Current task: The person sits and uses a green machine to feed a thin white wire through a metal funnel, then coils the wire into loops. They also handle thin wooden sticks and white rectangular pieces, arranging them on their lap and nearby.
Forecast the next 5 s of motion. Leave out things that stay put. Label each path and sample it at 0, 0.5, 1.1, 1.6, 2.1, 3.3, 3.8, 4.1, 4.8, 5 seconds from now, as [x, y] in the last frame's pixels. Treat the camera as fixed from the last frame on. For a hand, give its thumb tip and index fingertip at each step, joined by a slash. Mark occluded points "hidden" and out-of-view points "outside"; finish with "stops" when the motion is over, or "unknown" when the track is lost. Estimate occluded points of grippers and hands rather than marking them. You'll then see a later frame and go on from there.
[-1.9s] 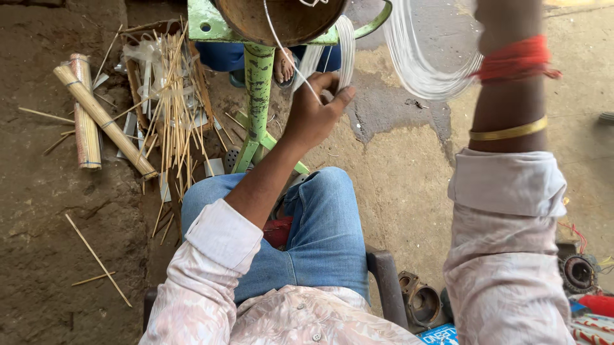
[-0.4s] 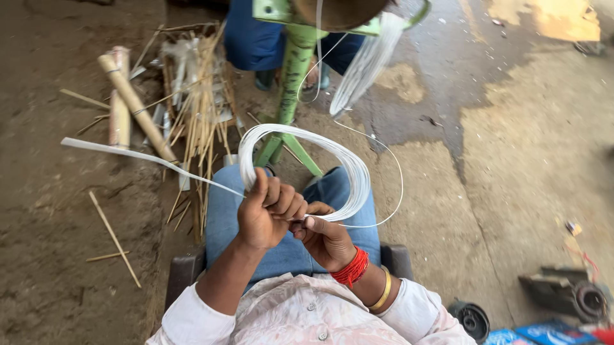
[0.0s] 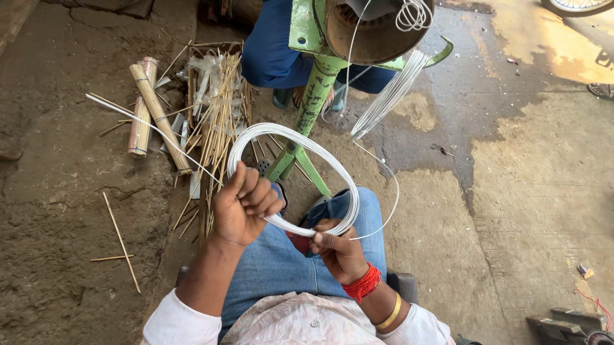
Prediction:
white wire coil: [293, 179] [284, 177] [304, 169] [325, 175] [300, 197] [328, 228] [322, 196] [323, 196] [331, 206] [328, 222]
left hand: [237, 166]/[245, 198] [273, 190]/[251, 207] [257, 173]/[268, 196] [218, 233]/[193, 254] [272, 183]/[278, 182] [332, 240]/[355, 193] [316, 177]/[331, 141] [315, 171]/[328, 135] [336, 214]/[345, 215] [337, 231]/[342, 229]
right hand: [319, 235]/[318, 229] [312, 239]/[309, 234] [327, 236]/[324, 232] [337, 243]/[339, 240] [337, 257]/[336, 254] [352, 189]/[347, 186] [313, 262]/[365, 193] [319, 257]/[368, 199] [337, 239]/[372, 182] [352, 206]/[347, 191]

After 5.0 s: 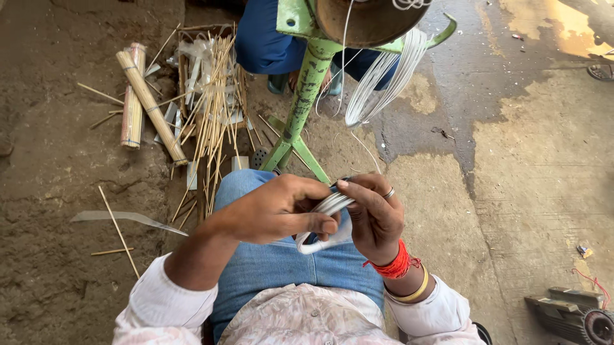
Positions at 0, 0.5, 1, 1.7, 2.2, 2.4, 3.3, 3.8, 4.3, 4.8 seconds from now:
white wire coil: [324, 218] [321, 214] [327, 215] [357, 222] [328, 204] [327, 205] [437, 159] [375, 116] [353, 92] [355, 91]
left hand: [333, 229]/[339, 225] [316, 221]/[318, 211] [313, 207]/[312, 190] [330, 233]/[343, 216] [323, 181]/[311, 178] [321, 177]/[312, 175] [307, 79]/[310, 99] [335, 104]/[309, 54] [324, 59]/[327, 46] [328, 38]/[328, 35]
right hand: [349, 201]/[343, 185] [336, 202]/[335, 179] [327, 196]/[326, 178] [368, 171]/[360, 164] [373, 153]/[355, 173] [375, 147]/[353, 163] [470, 135]/[476, 128] [401, 74]/[409, 74] [376, 52]/[389, 44] [390, 33]/[390, 19]

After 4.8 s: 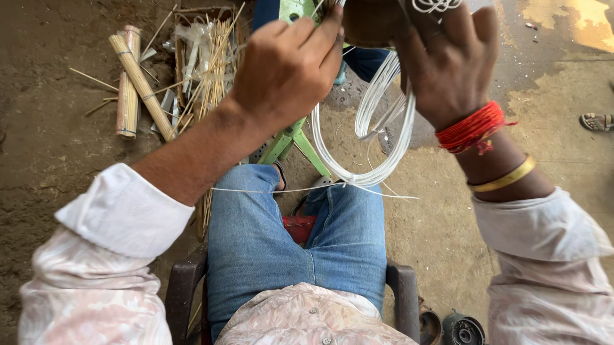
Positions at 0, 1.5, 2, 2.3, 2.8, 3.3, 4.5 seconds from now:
white wire coil: [363, 96] hidden hidden [381, 101] [386, 169] [348, 178] [354, 166]

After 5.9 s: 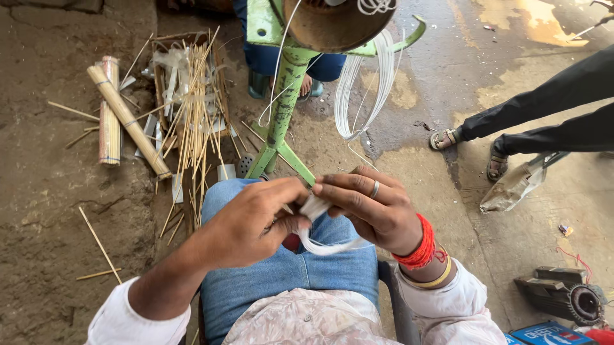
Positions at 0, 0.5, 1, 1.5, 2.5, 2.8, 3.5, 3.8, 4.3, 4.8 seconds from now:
white wire coil: [328, 222] [335, 222] [328, 198] [323, 202] [353, 126] [346, 95] [349, 93] [343, 91] [338, 91] [355, 89]
left hand: [309, 224]/[308, 211] [313, 225]/[315, 211] [313, 185]/[301, 177] [315, 185]/[307, 175] [315, 57]/[294, 45] [315, 15]/[301, 7] [293, 55]/[308, 37] [307, 58]/[299, 37] [295, 38]/[298, 31] [300, 32]/[301, 30]
right hand: [328, 211]/[321, 184] [331, 203]/[334, 184] [355, 149]/[345, 159] [345, 150]/[336, 144] [364, 91]/[364, 79] [365, 53]/[363, 46] [373, 37]/[372, 26] [372, 36]/[369, 24] [369, 30]/[363, 22] [380, 35]/[377, 26]

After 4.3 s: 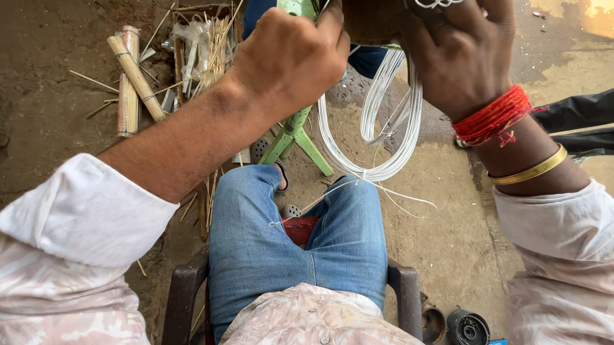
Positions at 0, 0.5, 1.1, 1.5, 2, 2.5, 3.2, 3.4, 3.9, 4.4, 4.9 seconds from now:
white wire coil: [369, 96] [388, 95] [383, 102] [378, 93] [371, 101] [371, 96] [365, 91] [364, 93] [369, 88] [366, 79] [366, 66]
left hand: [326, 33]/[330, 25] [333, 25]/[334, 23] [330, 36]/[328, 34] [328, 29]/[326, 29] [318, 41]/[318, 35] [324, 25]/[325, 17] [321, 16]/[325, 3] [329, 19]/[329, 16] [326, 16]/[326, 8] [326, 24]/[329, 10] [319, 32]/[324, 13]
right hand: [413, 31]/[408, 21] [426, 38]/[424, 27] [421, 38]/[418, 23] [417, 33]/[411, 12] [413, 46]/[408, 30] [410, 44]/[409, 19] [403, 37]/[402, 22] [398, 37]/[397, 23] [415, 27]/[406, 10] [395, 43]/[400, 28] [380, 54]/[406, 48]

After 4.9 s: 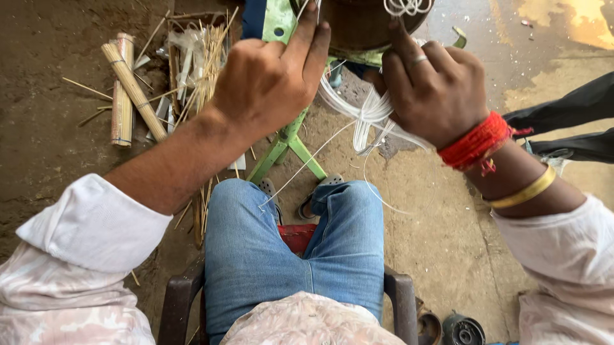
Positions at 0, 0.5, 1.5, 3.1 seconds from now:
white wire coil: [357, 77] [359, 66] [364, 56] [366, 13]
rusty round motor housing: [363, 23] [363, 23] [363, 23] [380, 8]
left hand: [311, 43]/[316, 26] [318, 53]/[325, 32] [328, 56]/[325, 37] unknown
right hand: [370, 65]/[396, 59] [393, 56]/[403, 39] [389, 100]/[394, 58] [379, 50]/outside

